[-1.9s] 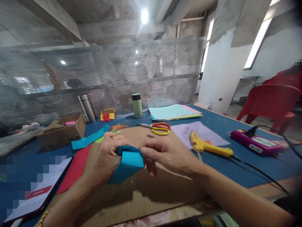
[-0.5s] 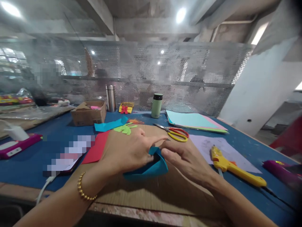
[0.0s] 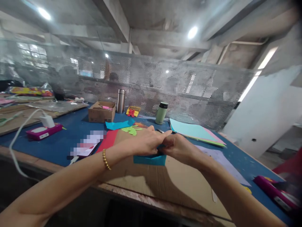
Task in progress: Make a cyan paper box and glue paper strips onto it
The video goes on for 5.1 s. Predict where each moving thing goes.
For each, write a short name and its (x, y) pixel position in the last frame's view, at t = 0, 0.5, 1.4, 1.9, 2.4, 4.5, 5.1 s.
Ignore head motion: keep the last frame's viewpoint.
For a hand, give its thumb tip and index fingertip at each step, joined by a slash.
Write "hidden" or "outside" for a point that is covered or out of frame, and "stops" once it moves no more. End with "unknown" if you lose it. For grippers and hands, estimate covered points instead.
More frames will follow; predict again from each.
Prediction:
cyan paper box: (151, 159) (162, 143) (163, 144) (161, 138) (160, 140) (157, 141) (158, 143)
left hand: (159, 150)/(173, 134) (153, 140)/(152, 117) (160, 142)/(161, 138) unknown
right hand: (161, 150)/(159, 154) (174, 144)/(181, 149) (170, 140)/(176, 150) (167, 139)/(168, 144) (166, 140)/(162, 139) (165, 140)/(164, 145) (163, 141)/(160, 143)

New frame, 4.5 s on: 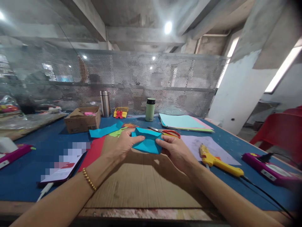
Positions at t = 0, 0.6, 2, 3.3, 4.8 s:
cyan paper box: (147, 141) (149, 143) (148, 146) (148, 147) (148, 149)
right hand: (155, 139)/(156, 144) (154, 140)/(151, 142) (157, 142)/(150, 137) (157, 139)/(153, 143) (153, 141)/(156, 150)

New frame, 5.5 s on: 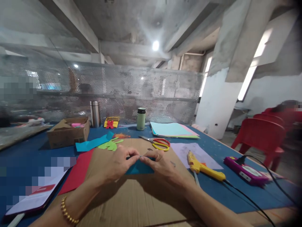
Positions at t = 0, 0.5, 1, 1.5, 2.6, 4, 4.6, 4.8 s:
cyan paper box: (139, 166) (138, 161) (136, 165) (139, 169) (139, 157) (140, 167) (139, 165) (139, 170)
left hand: (140, 156)/(140, 163) (134, 151)/(133, 157) (137, 156)/(136, 163) (138, 157)/(137, 165) (133, 149)/(131, 155) (138, 157)/(139, 161) (136, 159)/(135, 164) (139, 160)/(136, 166)

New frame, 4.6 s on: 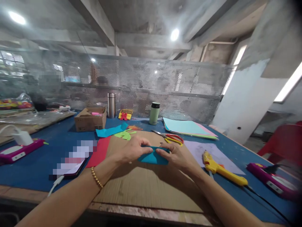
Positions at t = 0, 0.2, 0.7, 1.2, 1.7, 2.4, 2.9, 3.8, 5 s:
left hand: (152, 150)/(150, 155) (154, 152)/(151, 157) (153, 146)/(151, 153) (154, 147)/(151, 154) (152, 146)/(149, 152) (151, 142)/(148, 148) (152, 146)/(149, 152) (155, 149)/(152, 155) (154, 149)/(153, 152)
right hand: (156, 149)/(161, 157) (154, 149)/(160, 159) (155, 148)/(160, 156) (156, 148)/(164, 158) (157, 149)/(165, 157) (160, 145)/(163, 154) (159, 144)/(168, 154) (157, 147)/(160, 156) (155, 149)/(162, 159)

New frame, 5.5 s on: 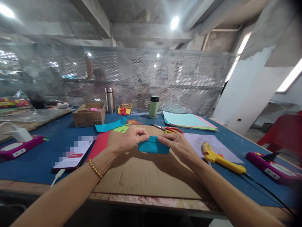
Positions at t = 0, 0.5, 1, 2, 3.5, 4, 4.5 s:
cyan paper box: (153, 146) (155, 143) (155, 141) (155, 142) (159, 136) (158, 138) (158, 139)
cyan paper strip: (111, 126) (111, 126) (111, 126) (111, 126) (104, 126) (108, 123) (107, 123)
left hand: (150, 137)/(147, 142) (149, 133)/(145, 139) (149, 140)/(152, 128) (147, 141)/(150, 128) (123, 128)/(123, 123) (117, 128)/(114, 125) (115, 123)/(114, 121)
right hand: (158, 138)/(164, 148) (160, 136)/(166, 145) (160, 134)/(159, 140) unknown

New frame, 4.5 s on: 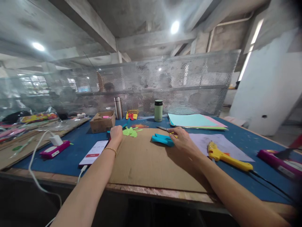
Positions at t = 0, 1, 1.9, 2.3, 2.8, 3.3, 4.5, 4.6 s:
cyan paper strip: (117, 128) (152, 167) (154, 163) (155, 162) (154, 162) (154, 162) (145, 162) (144, 161)
left hand: (123, 128)/(122, 127) (138, 172)/(145, 170) (139, 157)/(138, 162) (138, 156)/(137, 162) (139, 157)/(137, 161) (136, 156)/(139, 149) (160, 176)/(163, 167) (161, 178)/(165, 166)
right hand: (170, 134)/(167, 132) (170, 177)/(163, 174) (174, 160)/(177, 165) (175, 160)/(177, 164) (174, 159)/(178, 163) (179, 158)/(176, 156) (168, 194)/(167, 167) (168, 194)/(167, 167)

